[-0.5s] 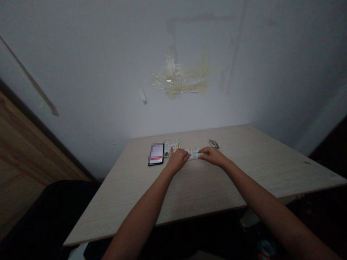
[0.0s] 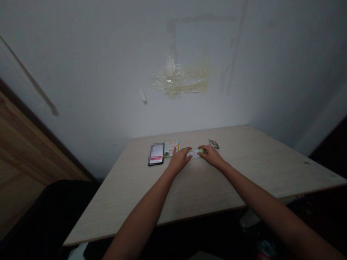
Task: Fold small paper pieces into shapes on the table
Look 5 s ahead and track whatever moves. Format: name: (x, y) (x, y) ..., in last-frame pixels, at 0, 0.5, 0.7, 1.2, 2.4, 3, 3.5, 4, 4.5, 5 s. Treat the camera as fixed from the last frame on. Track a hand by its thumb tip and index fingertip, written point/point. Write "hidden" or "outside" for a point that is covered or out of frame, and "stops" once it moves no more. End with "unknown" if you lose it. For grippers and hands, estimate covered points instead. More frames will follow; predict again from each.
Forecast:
left hand: (192, 156)/(192, 150) (193, 158)/(193, 157) (192, 158)/(193, 156) (195, 159)/(196, 161) (188, 158)/(189, 157) stops

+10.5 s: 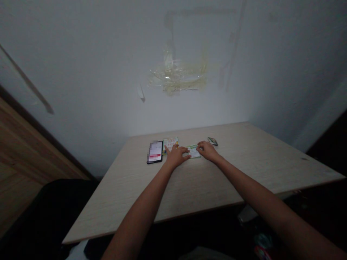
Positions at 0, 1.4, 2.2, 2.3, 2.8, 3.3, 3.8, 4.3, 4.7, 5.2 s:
right hand: (197, 149)/(197, 149) (200, 155)/(196, 150) (199, 151)/(195, 149) (199, 150)/(195, 149) (199, 149)/(195, 148) (199, 151)/(195, 148) (200, 155)/(195, 148) (200, 157)/(195, 148) (200, 156)/(197, 152) (198, 150)/(197, 150)

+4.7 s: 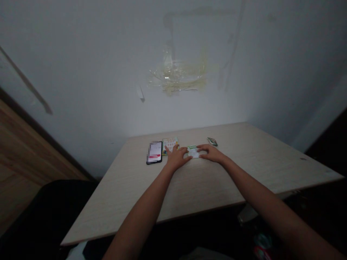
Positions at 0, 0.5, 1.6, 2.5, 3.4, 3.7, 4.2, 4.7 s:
right hand: (200, 156)/(197, 152) (198, 150)/(197, 150) (197, 149)/(196, 148) (199, 152)/(196, 149) (200, 158)/(197, 150) (200, 156)/(198, 153) (199, 153)/(198, 153) (196, 149)/(196, 149)

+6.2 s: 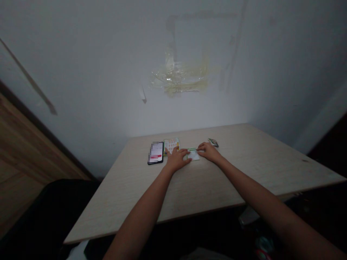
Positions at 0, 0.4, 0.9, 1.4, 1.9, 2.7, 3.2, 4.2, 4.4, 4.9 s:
right hand: (198, 152)/(196, 151) (198, 154)/(196, 152) (199, 159)/(196, 152) (200, 158)/(197, 154) (199, 154)/(198, 155) (197, 149)/(196, 149) (197, 149)/(195, 147) (198, 154)/(196, 149) (199, 156)/(196, 150) (200, 160)/(196, 152)

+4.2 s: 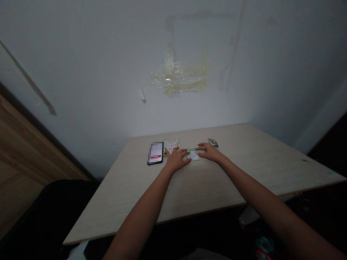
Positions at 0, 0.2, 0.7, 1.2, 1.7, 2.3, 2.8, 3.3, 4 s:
left hand: (191, 159)/(191, 153) (191, 160)/(190, 154) (193, 162)/(191, 153) (193, 161)/(191, 153) (193, 159)/(191, 154) (192, 159)/(186, 147) (191, 159)/(188, 153) stops

